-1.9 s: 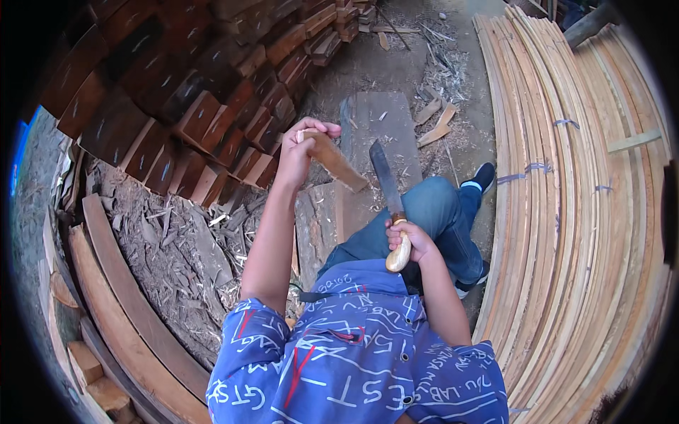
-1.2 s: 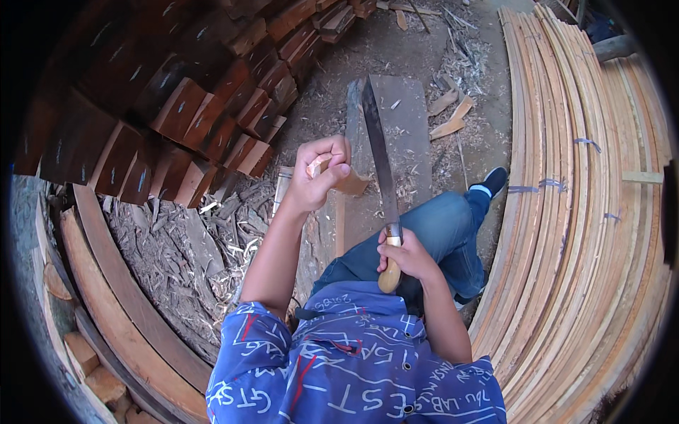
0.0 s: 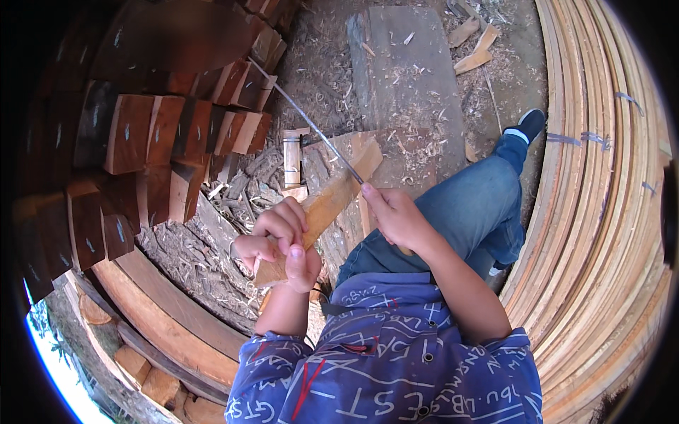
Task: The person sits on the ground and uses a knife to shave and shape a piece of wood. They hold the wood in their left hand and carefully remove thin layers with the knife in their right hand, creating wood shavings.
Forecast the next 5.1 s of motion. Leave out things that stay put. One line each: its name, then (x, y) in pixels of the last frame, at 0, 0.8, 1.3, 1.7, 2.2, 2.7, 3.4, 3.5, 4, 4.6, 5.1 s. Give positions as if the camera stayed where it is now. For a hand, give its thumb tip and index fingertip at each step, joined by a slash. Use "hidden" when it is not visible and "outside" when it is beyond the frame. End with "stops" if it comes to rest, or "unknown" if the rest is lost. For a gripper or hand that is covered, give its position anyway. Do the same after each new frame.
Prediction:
long machete with wooden handle: (332, 148) (340, 151) (363, 153) (339, 159) (339, 163) (349, 160) (411, 161) (424, 164) (450, 165) (452, 163) (374, 158)
flat carved piece of light wood: (324, 208) (309, 209) (332, 215) (347, 214) (346, 220) (342, 217) (380, 171) (393, 148) (436, 143) (399, 216) (362, 209)
left hand: (302, 247)/(271, 253) (292, 240)/(264, 245) (332, 255)/(295, 262) (354, 263)/(314, 266) (330, 259)/(297, 267) (323, 258)/(292, 265) (401, 155)/(367, 150) (393, 116)/(367, 111) (424, 133)/(410, 129) (378, 257)/(353, 258) (363, 272)/(336, 266)
right hand: (363, 190)/(372, 214) (368, 190)/(380, 217) (386, 184)/(394, 213) (373, 201)/(381, 229) (371, 206)/(380, 229) (378, 200)/(387, 222) (414, 200)/(417, 224) (427, 211)/(429, 234) (449, 223)/(454, 243) (449, 227)/(453, 240) (404, 214)/(402, 239)

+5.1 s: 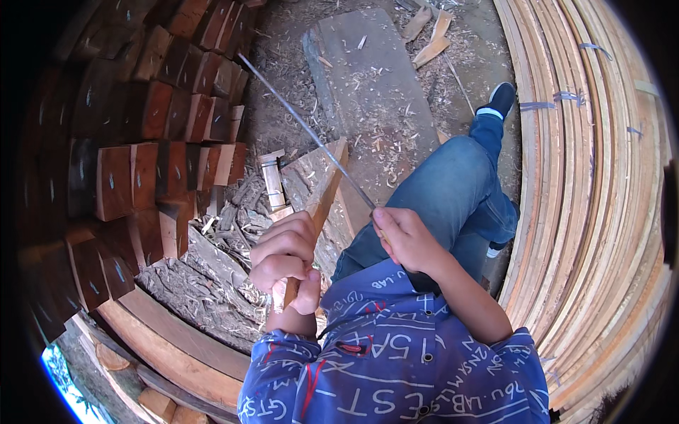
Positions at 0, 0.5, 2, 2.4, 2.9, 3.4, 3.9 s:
long machete with wooden handle: (336, 163) (287, 155) (295, 153) (290, 154) (304, 148) (311, 140) (325, 135)
flat carved piece of light wood: (317, 213) (272, 199) (284, 196) (282, 197) (281, 195) (287, 197) (294, 196)
left hand: (328, 273)/(303, 270) (249, 232)/(223, 241) (271, 225)/(241, 237) (263, 227)/(234, 235) (255, 224)/(229, 231) (261, 223)/(234, 232) (262, 223)/(234, 229)
right hand: (375, 211)/(380, 236) (318, 188)/(331, 205) (327, 180)/(345, 199) (323, 181)/(340, 197) (334, 172)/(357, 191) (338, 164)/(359, 183) (342, 163)/(359, 185)

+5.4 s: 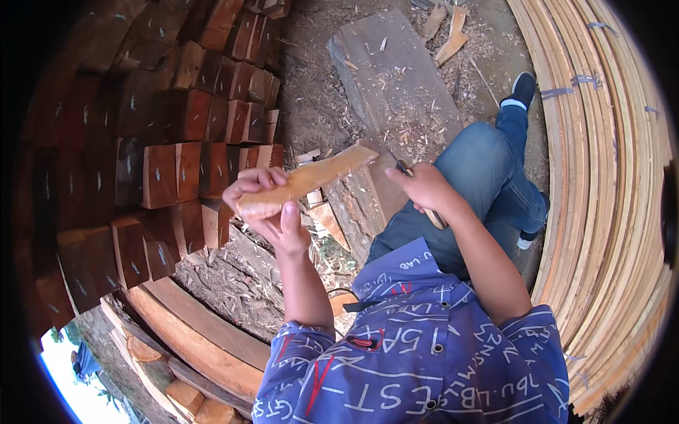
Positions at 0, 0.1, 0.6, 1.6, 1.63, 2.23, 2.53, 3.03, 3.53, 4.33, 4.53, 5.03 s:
long machete with wooden handle: (383, 147) (385, 140) (422, 125) (440, 132) (440, 134) (455, 140) (461, 143) (450, 147) (440, 143) (361, 133) (347, 140) (348, 133)
flat carved piece of light wood: (306, 181) (311, 178) (335, 173) (354, 181) (352, 184) (351, 180) (360, 178) (347, 173) (340, 173) (367, 172) (363, 168) (355, 151)
left hand: (292, 200)/(257, 182) (307, 190)/(273, 162) (335, 130)/(324, 130) (353, 147)/(332, 131) (351, 150)/(328, 133) (350, 149)/(347, 154) (378, 154)/(372, 160) (347, 155)/(343, 160) (326, 163)/(325, 166) (340, 218)/(338, 202) (322, 220)/(327, 206) (304, 187)/(309, 187)
right hand: (391, 173)/(414, 193) (393, 169)/(413, 187) (421, 158)/(429, 168) (434, 163)/(441, 169) (433, 166)/(439, 171) (450, 174)/(453, 179) (454, 175)/(457, 179) (445, 183)/(447, 187) (436, 182)/(442, 184) (382, 199)/(393, 185) (376, 183)/(384, 185) (387, 169)/(392, 188)

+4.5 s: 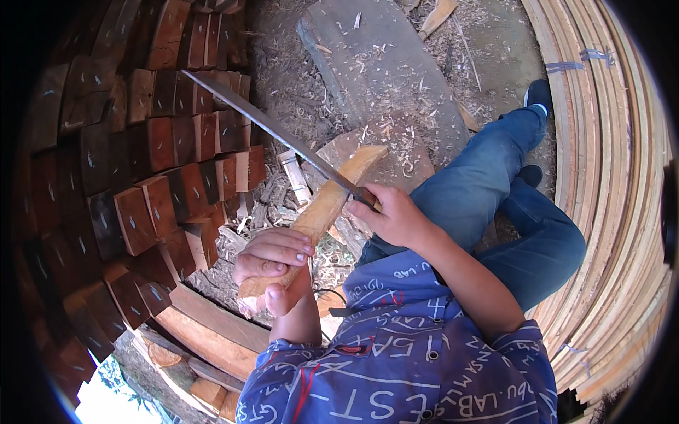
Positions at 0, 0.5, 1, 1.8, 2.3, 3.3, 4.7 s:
long machete with wooden handle: (311, 158) (311, 151) (344, 153) (319, 158) (329, 151) (338, 167) (349, 137)
flat carved piece of light wood: (316, 217) (302, 200) (312, 208) (284, 218) (273, 221) (335, 229) (333, 184)
left hand: (273, 290)/(279, 269) (243, 268)/(255, 255) (272, 287)/(281, 268) (230, 283)/(237, 268) (225, 277)/(229, 260) (305, 304)/(295, 249) (329, 298)/(317, 279)
right hand: (348, 207)/(360, 202) (358, 191)/(369, 207) (370, 186)/(382, 212) (350, 191)/(365, 207) (354, 185)/(368, 201) (360, 222)/(369, 230) (396, 159)/(397, 156)

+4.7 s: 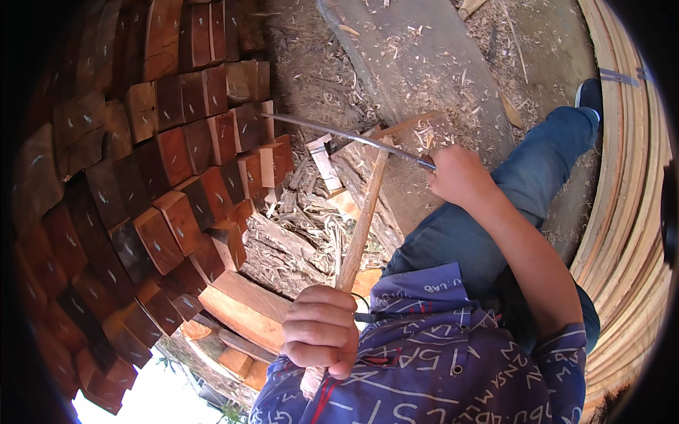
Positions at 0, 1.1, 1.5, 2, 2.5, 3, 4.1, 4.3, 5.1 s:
long machete with wooden handle: (380, 145) (342, 201) (342, 196) (356, 176) (370, 167) (405, 144) (363, 131) (330, 166) (465, 199)
flat carved piece of light wood: (355, 249) (348, 263) (337, 260) (340, 270) (351, 281) (332, 292) (297, 291) (291, 287) (323, 288)
left hand: (341, 375)/(333, 349) (329, 371)/(328, 343) (311, 366)/(312, 339) (336, 366)/(330, 343) (361, 372)/(354, 347) (342, 372)/(335, 341) (284, 323)/(285, 306) (279, 315)/(283, 296) (309, 278)/(313, 277)
right hand: (432, 175)/(433, 169) (418, 208)/(419, 202) (420, 207)/(418, 199) (428, 192)/(428, 184) (436, 191)/(441, 185) (459, 171)/(462, 165) (418, 184)/(424, 179) (401, 207)/(404, 199) (464, 276)/(475, 282)

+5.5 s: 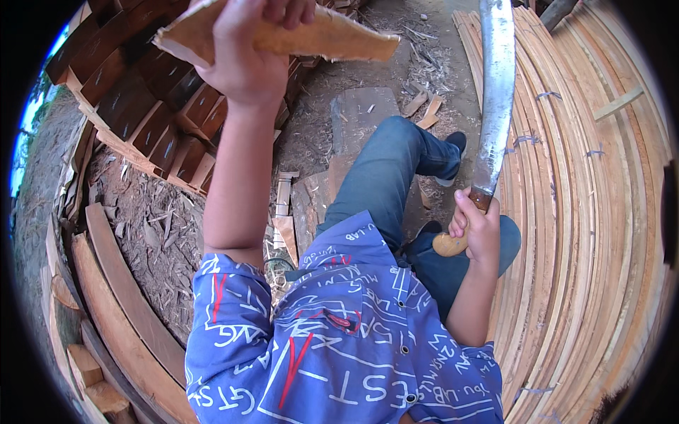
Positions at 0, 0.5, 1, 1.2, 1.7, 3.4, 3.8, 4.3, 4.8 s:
long machete with wooden handle: (494, 127) (458, 129) (370, 158) (334, 161) (328, 162) (344, 173) (352, 176) (345, 172) (340, 169)
flat carved piece of light wood: (286, 34) (427, 31) (352, 137) (348, 130) (358, 126) (367, 123) (368, 123) (366, 121) (359, 117)
left hand: outside (459, 23)/(450, 22) (361, 141)/(357, 140) (358, 141)/(351, 139) (371, 129)/(361, 130) (382, 128)/(371, 128) (382, 128)/(372, 127) (377, 122)/(363, 122) (355, 108)/(344, 110)
right hand: (459, 188)/(462, 201) (439, 183)/(439, 200) (373, 195)/(380, 204) (360, 193)/(367, 201) (354, 190)/(361, 199) (357, 200)/(360, 206) (363, 200)/(367, 207) (357, 199)/(361, 207) (351, 196)/(354, 204)

